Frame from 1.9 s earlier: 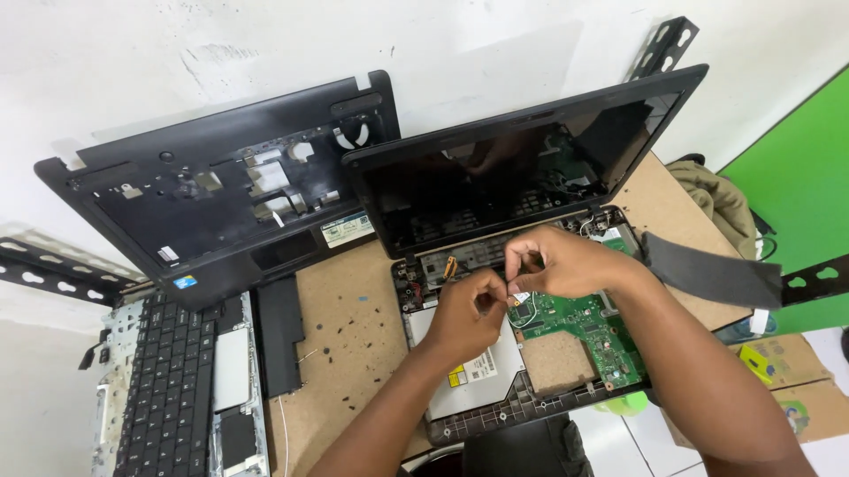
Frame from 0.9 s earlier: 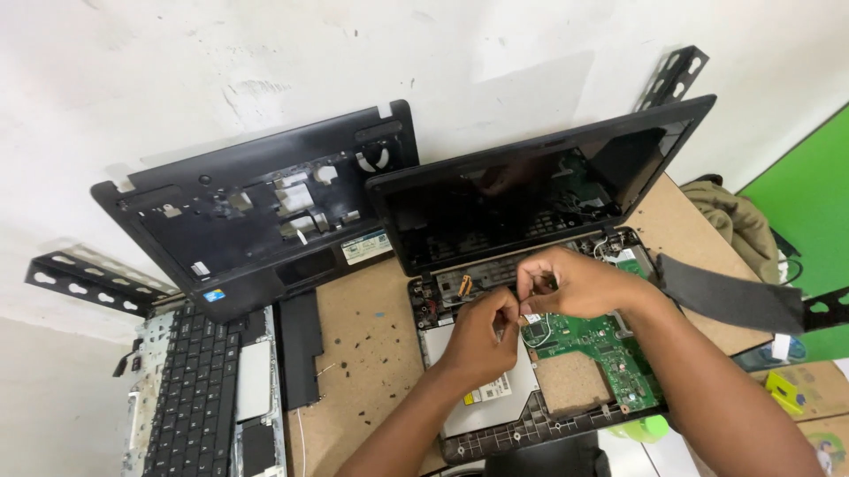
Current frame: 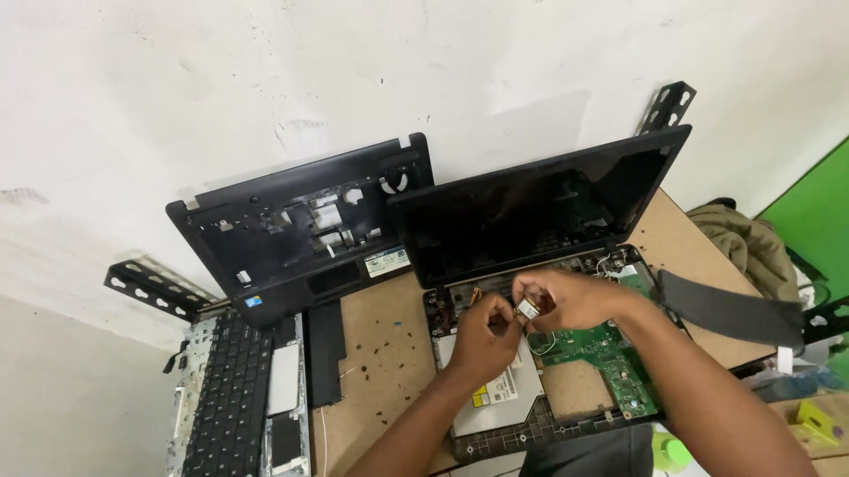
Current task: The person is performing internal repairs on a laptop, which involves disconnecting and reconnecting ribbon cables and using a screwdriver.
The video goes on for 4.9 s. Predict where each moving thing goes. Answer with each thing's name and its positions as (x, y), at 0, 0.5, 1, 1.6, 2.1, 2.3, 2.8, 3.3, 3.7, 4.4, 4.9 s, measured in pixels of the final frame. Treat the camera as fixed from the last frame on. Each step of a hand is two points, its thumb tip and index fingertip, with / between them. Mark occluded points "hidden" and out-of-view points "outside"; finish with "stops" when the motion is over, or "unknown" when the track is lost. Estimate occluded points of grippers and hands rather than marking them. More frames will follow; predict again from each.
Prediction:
small Wi-Fi card with white label: (528, 309) (524, 305) (514, 306) (509, 301) (502, 299) (505, 304) (508, 304) (518, 310) stops
thin white antenna wire: (548, 346) (540, 343) (527, 343) (529, 347) (529, 344) (549, 299) (554, 295) (553, 295) (551, 296) (536, 285) (538, 284)
left hand: (521, 317)/(508, 322) (520, 319)/(512, 320) (508, 318)/(514, 297) (506, 311)/(507, 293) (503, 308)/(501, 291) (505, 310)/(501, 298) (502, 311)/(507, 290) (517, 317)/(521, 304) (515, 319)/(517, 310) (511, 315)/(517, 306) (508, 323)/(521, 304)
right hand: (534, 326)/(512, 307) (531, 320)/(505, 306) (509, 318)/(509, 309) (516, 319)/(521, 288) (523, 313)/(525, 305) (518, 346)/(516, 334) (518, 346)/(516, 333) (522, 346)/(524, 347) (514, 351)/(522, 350) (532, 327)/(535, 336) (536, 325)/(541, 317)

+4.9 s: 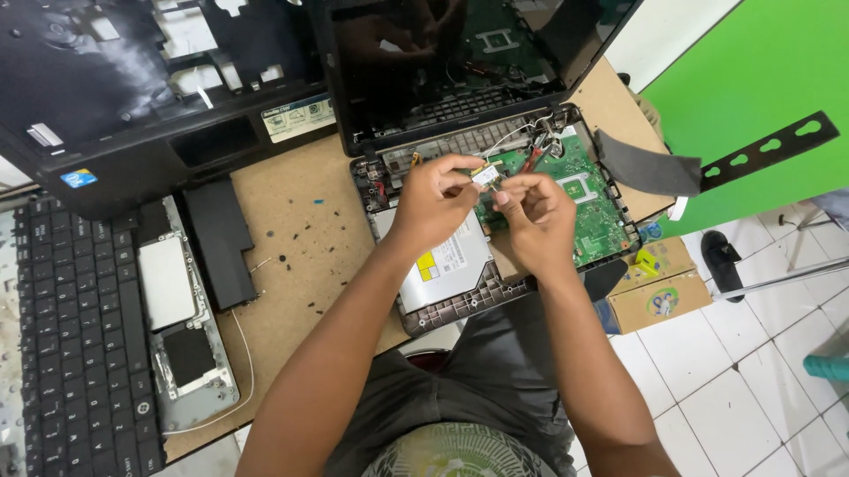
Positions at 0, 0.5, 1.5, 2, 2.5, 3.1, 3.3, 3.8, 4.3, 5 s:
small Wi-Fi card with white label: (486, 175) (487, 178) (485, 186) (486, 189) (486, 190) (488, 190) (489, 191) (487, 185) (487, 187) (488, 192)
left hand: (475, 188)/(488, 165) (473, 191)/(492, 165) (473, 202)/(494, 172) stops

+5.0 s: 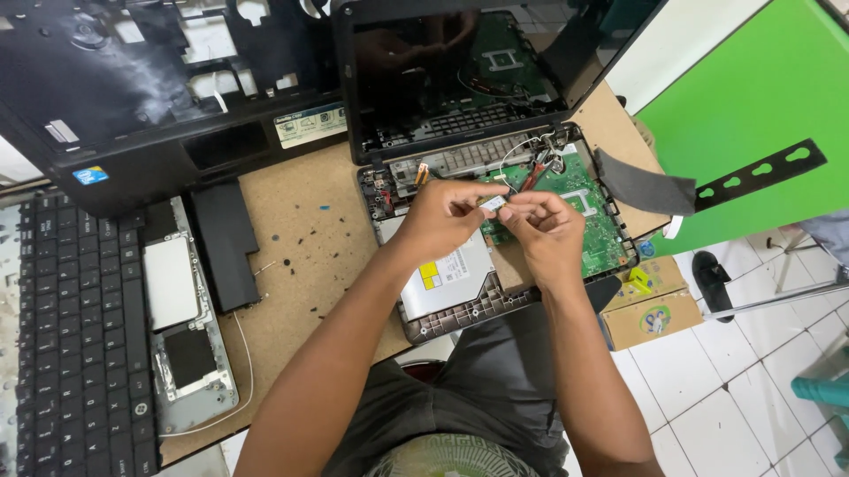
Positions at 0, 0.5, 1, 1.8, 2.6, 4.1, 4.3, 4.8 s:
left hand: (479, 214)/(504, 189) (479, 215)/(500, 177) (487, 215)/(496, 202) (481, 223)/(496, 212) (484, 214)/(493, 197) stops
right hand: (498, 209)/(513, 197) (500, 208)/(514, 197) (499, 212)/(512, 199) (501, 218)/(523, 221) (506, 208)/(519, 205) (503, 209)/(507, 205) stops

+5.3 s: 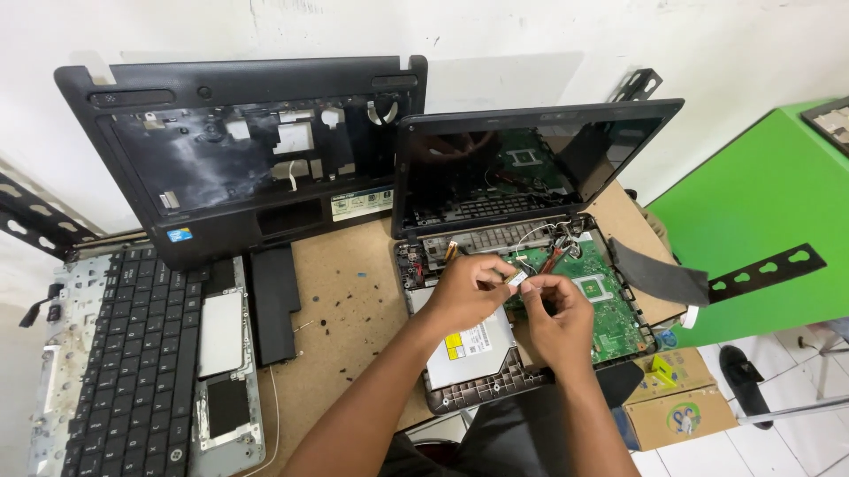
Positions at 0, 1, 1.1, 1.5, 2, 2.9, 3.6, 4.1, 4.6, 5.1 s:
thin white antenna wire: (529, 236) (529, 239) (528, 238) (528, 240) (529, 244) (529, 245) (529, 246) (534, 250) stops

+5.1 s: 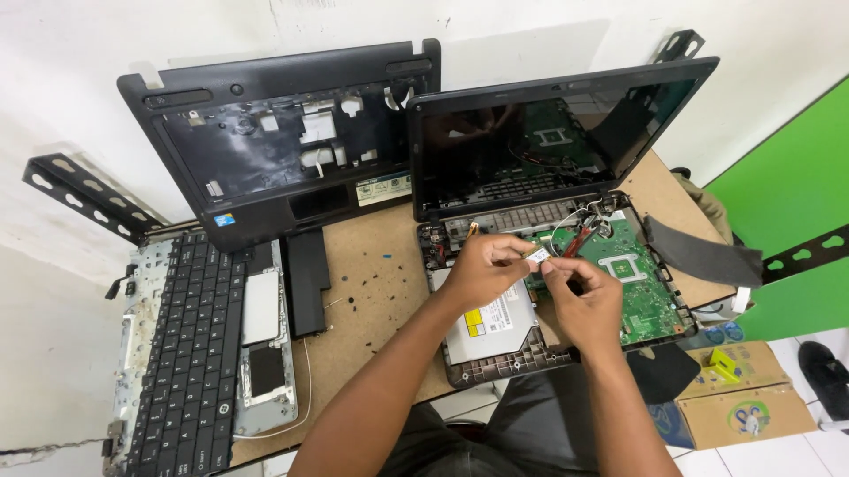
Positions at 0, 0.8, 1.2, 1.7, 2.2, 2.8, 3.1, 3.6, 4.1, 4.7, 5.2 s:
thin white antenna wire: (557, 228) (557, 225) (555, 222) (553, 226) (552, 224) (553, 224) (553, 226) (553, 229) (553, 235) (556, 241) (547, 267)
right hand: (544, 265)/(546, 261) (548, 263)/(548, 257) (548, 263)/(549, 260) (545, 264)/(545, 264) (546, 264)/(550, 261) (546, 264)/(549, 263) (543, 265)/(548, 262) (540, 268)/(544, 261) (542, 272)/(546, 264) (546, 263)/(553, 250) (561, 263)/(562, 251)

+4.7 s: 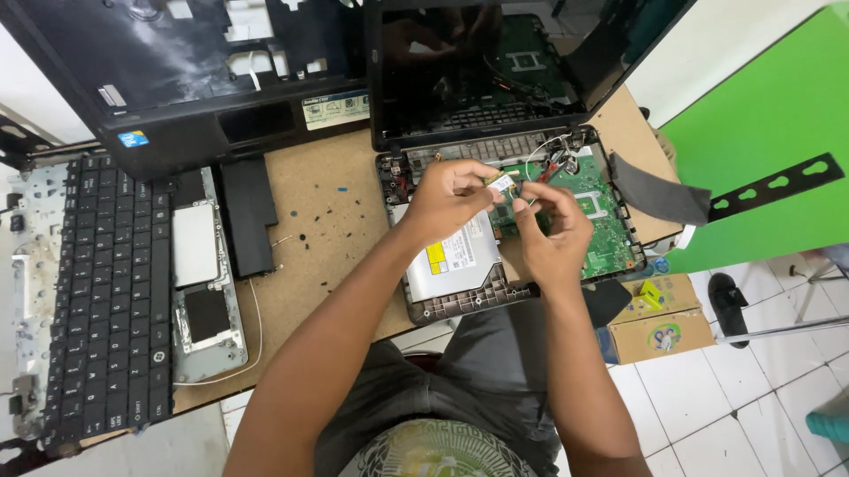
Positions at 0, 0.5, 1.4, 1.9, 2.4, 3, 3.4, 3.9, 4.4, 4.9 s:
small Wi-Fi card with white label: (500, 183) (501, 179) (508, 174) (505, 162) (512, 178) (512, 184) (514, 186) (515, 192) (506, 185) (506, 179)
thin white antenna wire: (528, 172) (517, 200) (530, 176) (521, 182) (518, 204) (506, 210) (513, 213) (511, 216) (505, 209) (500, 205)
thin black antenna wire: hidden hidden (528, 184) (531, 167) (522, 163) (529, 173) (525, 176) (503, 166) (491, 168) (510, 172)
left hand: (490, 195)/(505, 174) (488, 188)/(504, 168) (496, 171)/(512, 161) (493, 162)/(496, 149) (503, 179)/(504, 155) (495, 184)/(505, 171) (497, 186)/(506, 173) (503, 189)/(500, 146) (497, 181)/(498, 151) (490, 166)/(494, 169)
right hand: (516, 197)/(525, 183) (531, 196)/(535, 184) (535, 205)/(535, 196) (517, 197)/(519, 194) (532, 197)/(536, 188) (520, 181)/(535, 198) (521, 180)/(515, 179) (520, 169)/(519, 167) (507, 174)/(509, 163) (510, 175)/(511, 159)

